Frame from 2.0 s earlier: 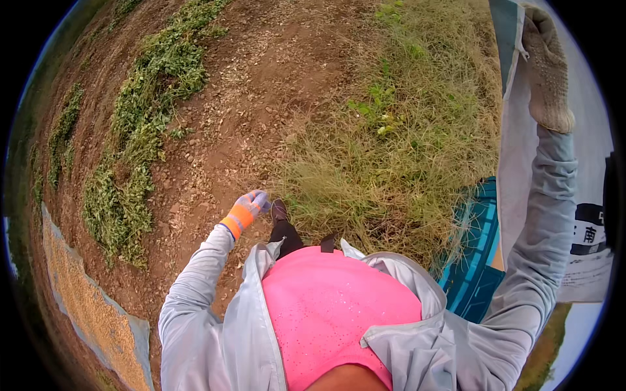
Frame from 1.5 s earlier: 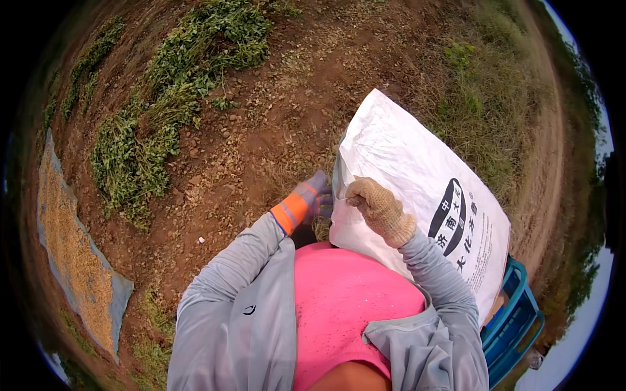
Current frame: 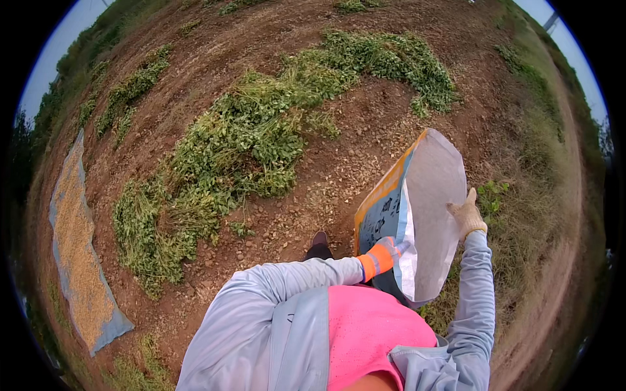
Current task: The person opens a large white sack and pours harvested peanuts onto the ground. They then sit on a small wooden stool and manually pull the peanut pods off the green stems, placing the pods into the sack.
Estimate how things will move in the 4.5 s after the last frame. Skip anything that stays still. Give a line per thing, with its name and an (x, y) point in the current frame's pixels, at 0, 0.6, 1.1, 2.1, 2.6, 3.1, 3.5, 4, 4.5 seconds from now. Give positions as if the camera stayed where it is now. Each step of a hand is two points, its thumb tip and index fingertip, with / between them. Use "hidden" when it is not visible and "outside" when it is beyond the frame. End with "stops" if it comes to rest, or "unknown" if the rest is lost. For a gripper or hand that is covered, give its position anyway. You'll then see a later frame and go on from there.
white woven sack: (411, 215) (452, 189) (476, 198) (520, 127) (522, 109) (527, 104) (524, 75) (524, 69) (514, 59)
left hand: (410, 245)/(396, 252) (391, 170)/(395, 171) (434, 163)/(438, 168) (504, 108)/(507, 109) (512, 93)/(512, 90) (521, 97)/(516, 98) (513, 71)/(511, 74) (512, 65)/(511, 68) (500, 42)/(500, 46)
right hand: (452, 206)/(466, 195) (496, 239)/(489, 232) (509, 239)/(505, 238) (540, 147)/(537, 149) (533, 118)/(528, 124) (537, 100)/(536, 101) (537, 73)/(538, 76) (520, 61)/(524, 65) (529, 66)/(527, 70)

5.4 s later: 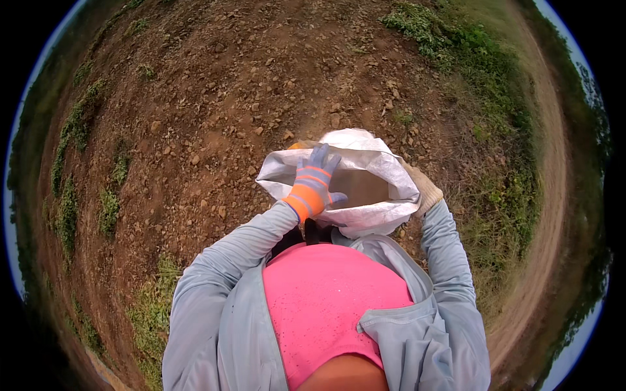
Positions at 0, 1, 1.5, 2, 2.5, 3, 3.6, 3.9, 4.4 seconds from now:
white woven sack: (350, 183) (366, 38) outside outside outside outside outside outside outside
left hand: (341, 191)/(333, 155) (349, 36)/(352, 34) outside/(311, 2) outside outside outside outside outside outside
right hand: (391, 179)/(383, 164) (415, 9)/(423, 12) outside outside outside outside outside outside outside

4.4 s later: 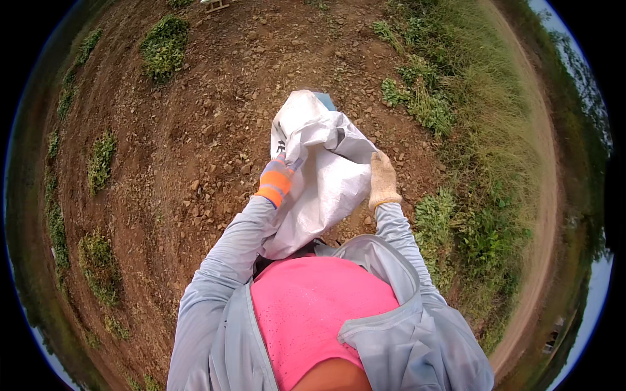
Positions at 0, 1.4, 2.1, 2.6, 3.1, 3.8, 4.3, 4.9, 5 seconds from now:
white woven sack: (318, 166) (278, 5) outside outside outside outside outside outside outside
left hand: (299, 161)/(290, 158) (217, 1)/(233, 4) outside outside outside outside outside outside outside
right hand: (370, 155)/(376, 149) (337, 9)/(331, 15) outside outside outside outside outside outside outside

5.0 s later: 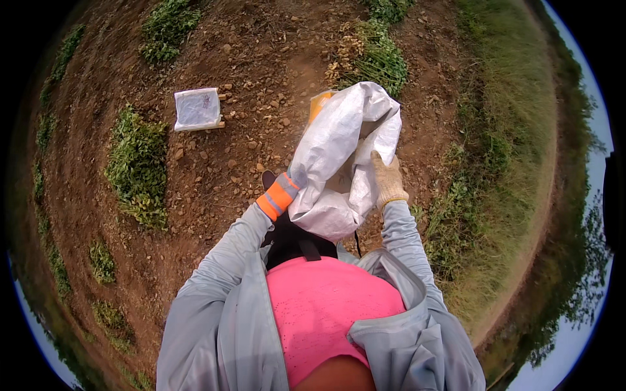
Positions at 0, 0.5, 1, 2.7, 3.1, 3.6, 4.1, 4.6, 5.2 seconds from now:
white woven sack: (344, 158) (320, 141) (324, 144) (299, 144) (312, 134) (314, 137) (306, 157) (306, 115) (294, 84)
left hand: (309, 167)/(313, 160) (223, 143)/(239, 147) (283, 127)/(276, 113) (227, 170)/(234, 169) (257, 146)/(229, 116) (250, 102)/(257, 105) (295, 112)/(318, 122) (255, 63)/(263, 69) (273, 89)/(287, 60)
right hand: (375, 154)/(388, 155) (398, 140)/(382, 150) (373, 123)/(362, 134) (347, 131)/(346, 134) (352, 119)/(349, 127) (369, 111)/(366, 117) (404, 98)/(402, 100) (377, 87)/(387, 67) (318, 35)/(321, 34)

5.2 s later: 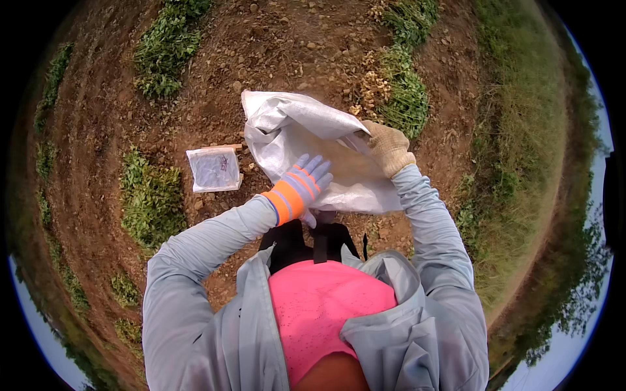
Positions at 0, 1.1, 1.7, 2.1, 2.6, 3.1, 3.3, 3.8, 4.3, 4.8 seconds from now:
white woven sack: (318, 149) (320, 82) (329, 107) stops
small wooden stool with white seat: (215, 168) (215, 168) (215, 168) (215, 168) (219, 169) (224, 191) (233, 224) (278, 266) (339, 225) (346, 231)
left hand: (308, 203)/(322, 168) (274, 221)/(269, 216) (266, 213)/(264, 213) (251, 193)/(247, 191) (209, 157)/(210, 148) (225, 203)/(228, 200) (239, 237)/(241, 233) (302, 267)/(301, 266) (320, 247)/(318, 247) (310, 248)/(308, 248)
right hand: (358, 138)/(361, 131) (338, 78)/(345, 73) (349, 204)/(349, 204) (333, 224)/(332, 227) (341, 240)/(341, 244) (340, 249)/(336, 243) (336, 239)/(332, 233) (336, 235)/(331, 228) (353, 238)/(351, 236) (364, 237)/(361, 233)

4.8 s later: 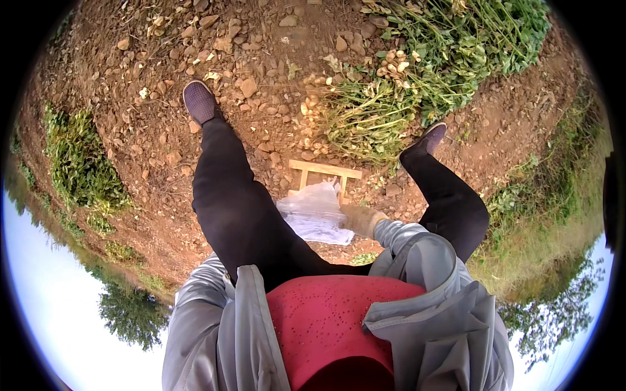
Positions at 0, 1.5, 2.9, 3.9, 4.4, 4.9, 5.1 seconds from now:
small wooden stool with white seat: (318, 203) (320, 179) stops
bunch of peanut plants: (367, 119) (376, 119) (371, 109) (359, 115) (405, 114) (416, 123) (416, 123)
left hand: (255, 217)/(254, 215) (131, 196)/(130, 181) (261, 153)/(280, 126) (237, 149)/(246, 127) (237, 158)/(244, 130) (250, 175)/(263, 143) (277, 158)/(296, 141)
right hand: (343, 227)/(344, 212) (348, 144)/(350, 137) (340, 141)/(347, 116) (348, 105)/(364, 79) (447, 105)/(470, 71) (405, 148)/(410, 133) (404, 131)/(413, 119)

